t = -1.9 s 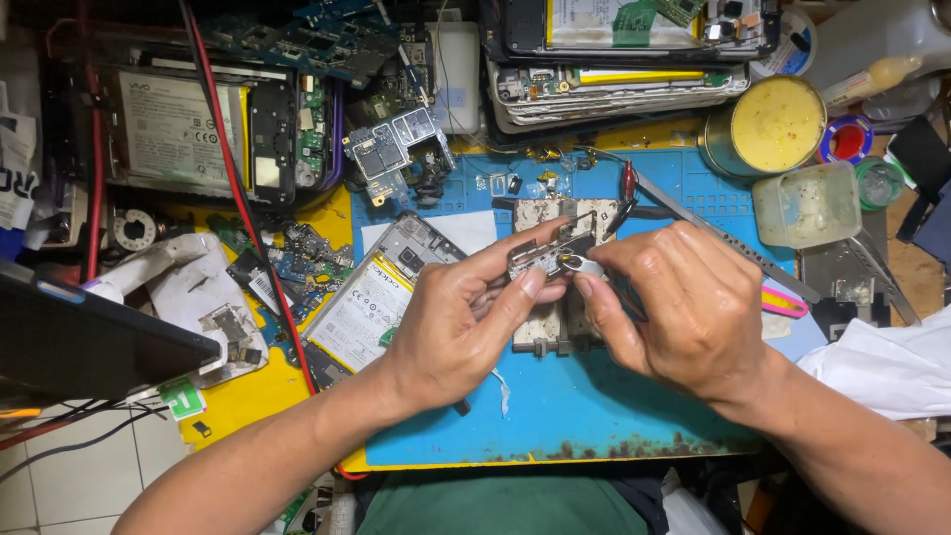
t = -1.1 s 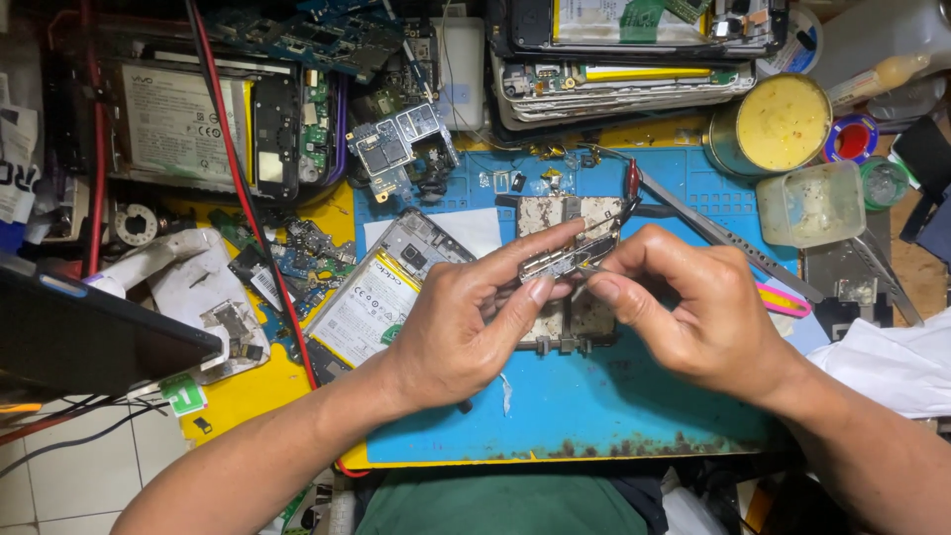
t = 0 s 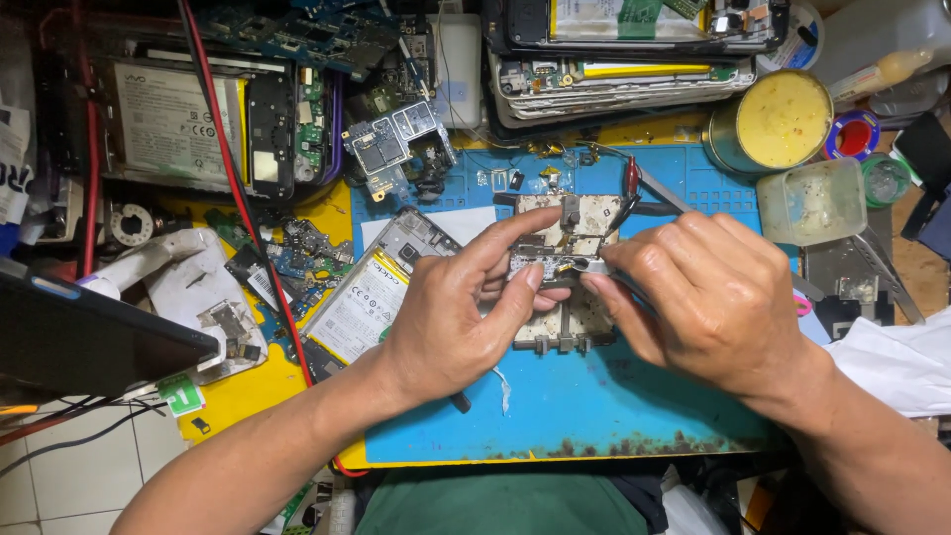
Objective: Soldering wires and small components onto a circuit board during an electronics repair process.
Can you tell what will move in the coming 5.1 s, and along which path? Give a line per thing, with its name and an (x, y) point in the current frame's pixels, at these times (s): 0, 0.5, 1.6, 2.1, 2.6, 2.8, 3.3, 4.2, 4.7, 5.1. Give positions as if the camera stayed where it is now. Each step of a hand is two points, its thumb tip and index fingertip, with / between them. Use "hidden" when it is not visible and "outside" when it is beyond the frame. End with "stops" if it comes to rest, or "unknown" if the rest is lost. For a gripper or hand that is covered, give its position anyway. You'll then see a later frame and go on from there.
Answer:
small phone circuit board: (553, 265) (544, 270) (549, 305) (553, 293) (545, 284) (543, 280) (551, 260) (555, 258) (569, 279) (569, 281)
small metal cutting nippers: (606, 270) (602, 280) (591, 303) (620, 282) (595, 278) (605, 281) (597, 286) (613, 276) (625, 283) (629, 275)
left hand: (536, 270)/(560, 216) (539, 273)/(555, 245) (536, 260)/(582, 264) (550, 297)/(594, 222) (540, 258)/(573, 217) (539, 262)/(564, 211) (546, 272)/(548, 187) (555, 284)/(557, 212) (575, 321)/(575, 234) (572, 324)/(569, 238)
right hand: (586, 269)/(621, 262) (580, 279)/(616, 275) (576, 304)/(610, 292) (601, 285)/(628, 259) (589, 290)/(598, 272) (598, 291)/(611, 272) (589, 296)/(599, 277) (596, 283)/(615, 261) (599, 292)/(602, 282) (608, 296)/(623, 267)

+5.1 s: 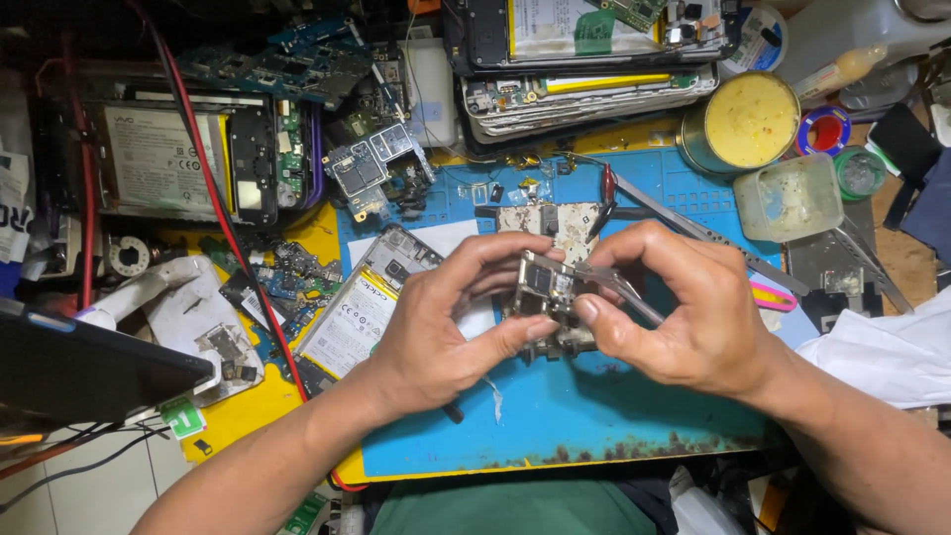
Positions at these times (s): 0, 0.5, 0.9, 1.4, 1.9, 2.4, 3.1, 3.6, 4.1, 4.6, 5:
small metal cutting nippers: (605, 279) (582, 286) (571, 287) (582, 298) (584, 287) (571, 288) (583, 299) (589, 288) (577, 291) (570, 289) (588, 298)
right hand: (585, 301)/(599, 272) (574, 293)/(584, 270) (568, 297)/(582, 277) (576, 312)/(590, 298) (574, 297)/(599, 281) (570, 295)/(592, 285) (578, 314)/(592, 301) (575, 295)/(597, 278) (568, 295)/(600, 286) (568, 301)/(591, 287) (581, 314)/(596, 299)

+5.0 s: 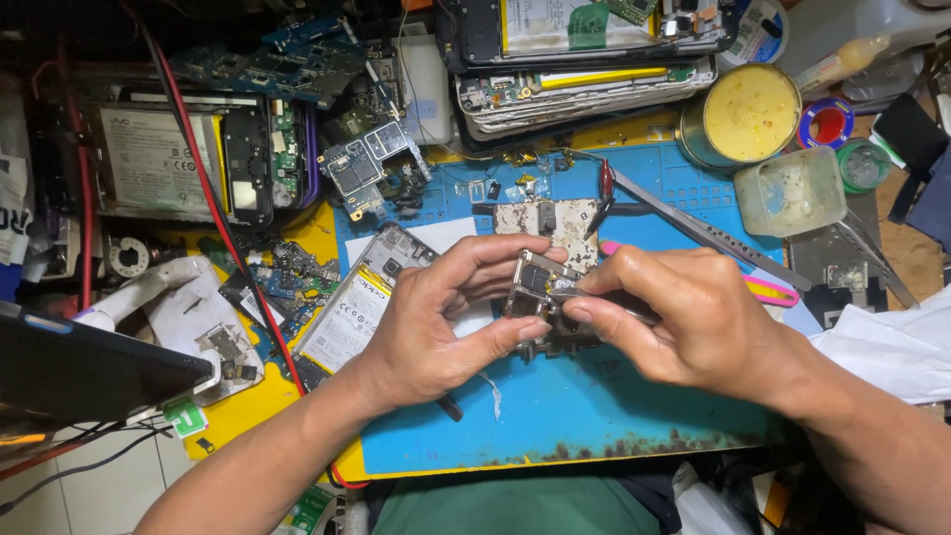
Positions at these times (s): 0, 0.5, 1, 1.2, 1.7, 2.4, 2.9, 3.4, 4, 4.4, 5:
small phone circuit board: (541, 285) (536, 277) (537, 279) (534, 280) (541, 282) (526, 299) (533, 299) (539, 282) (532, 280) stops
small metal cutting nippers: (585, 296) (590, 289) (572, 288) (569, 290) (600, 301) (590, 293) (575, 297) (588, 294) (571, 288) stops
left hand: (542, 335)/(541, 246) (535, 315)/(534, 241) (543, 328)/(527, 245) (544, 330)/(525, 247) (542, 326)/(545, 235) (498, 271)/(554, 232) (515, 277)/(558, 233) (539, 320)/(546, 234) (532, 313)/(535, 241) (545, 333)/(527, 247) (549, 329)/(520, 257)
right hand: (578, 312)/(593, 297) (577, 293)/(600, 278) (566, 290)/(596, 288) (565, 301)/(590, 293) (581, 307)/(592, 308) (575, 303)/(594, 281) (567, 302)/(592, 293) (575, 306)/(585, 284) (562, 295)/(592, 286) (564, 297)/(585, 289) (557, 297)/(583, 293)

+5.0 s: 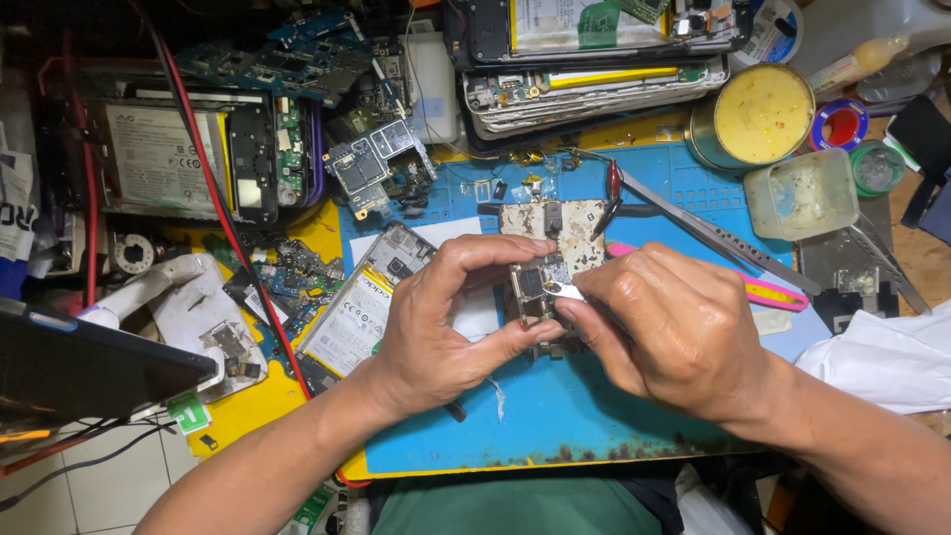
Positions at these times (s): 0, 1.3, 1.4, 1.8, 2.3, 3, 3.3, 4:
small metal cutting nippers: (572, 293) (594, 296) (595, 295) (582, 293) (577, 294) (591, 302) (594, 293) (593, 293)
left hand: (556, 330)/(527, 257) (549, 336)/(543, 248) (550, 334)/(541, 246) (553, 335)/(527, 256) (556, 333)/(523, 266) (545, 337)/(551, 255) (544, 332)/(537, 245) (544, 334)/(532, 248)
right hand: (564, 299)/(591, 294) (583, 307)/(597, 297) (579, 303)/(597, 286) (571, 301)/(592, 288) (571, 305)/(592, 298) (587, 310)/(600, 319) (577, 299)/(600, 282) (578, 300)/(597, 283)

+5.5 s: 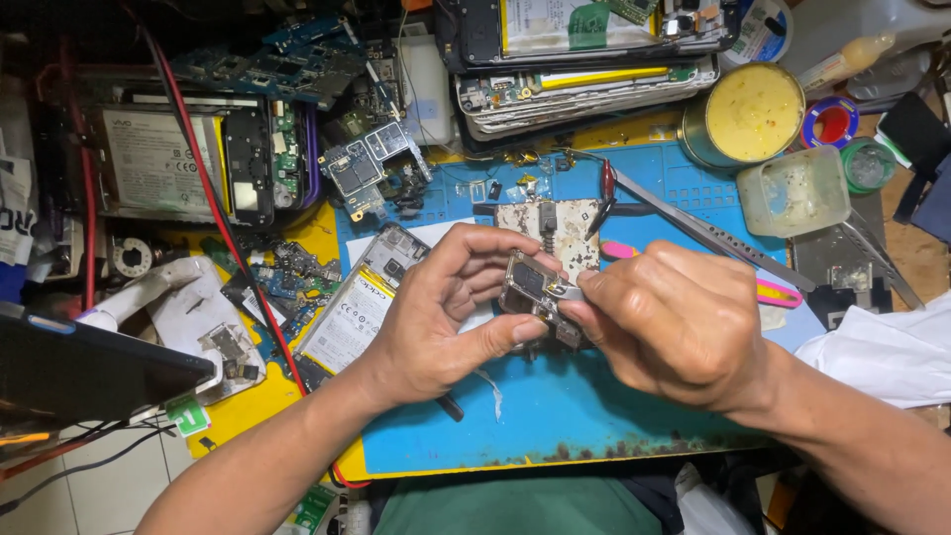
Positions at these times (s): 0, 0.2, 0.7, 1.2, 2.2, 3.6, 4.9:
small phone circuit board: (535, 291) (530, 285) (532, 283) (532, 282) (535, 284) (535, 292) (524, 274)
small metal cutting nippers: (571, 293) (574, 287) (574, 288) (565, 288) (579, 289) (597, 276) (585, 271)
left hand: (538, 330)/(532, 252) (534, 324)/(524, 244) (539, 331)/(523, 249) (537, 328)/(527, 247) (535, 324)/(532, 242) (510, 293)/(538, 225) (521, 297)/(524, 251)
right hand: (569, 303)/(591, 294) (566, 294)/(589, 283) (568, 291)/(585, 277) (569, 297)/(581, 280) (569, 295)/(590, 281) (580, 286)/(602, 261) (581, 279)/(593, 257)

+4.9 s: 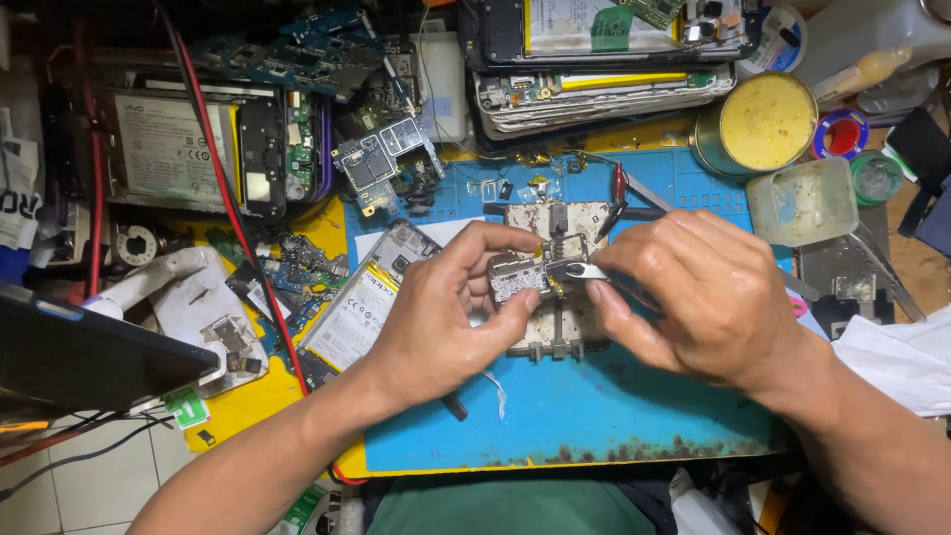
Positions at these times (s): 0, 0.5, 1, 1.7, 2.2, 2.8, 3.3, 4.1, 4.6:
small metal cutting nippers: (597, 273) (574, 288) (576, 283) (577, 294) (574, 298) (578, 295) stops
left hand: (531, 298)/(536, 251) (540, 302)/(551, 251) (544, 300)/(491, 320) (541, 306)/(496, 328) (537, 308)/(530, 327) (550, 302)/(530, 324) (543, 302)/(503, 323) (545, 303)/(512, 324) (542, 303)/(524, 323)
right hand: (593, 282)/(606, 260) (568, 293)/(589, 279) (580, 293)/(595, 277) (578, 302)/(598, 292) (580, 307)/(597, 298) (579, 303)/(598, 291) (575, 299)/(600, 281) stops

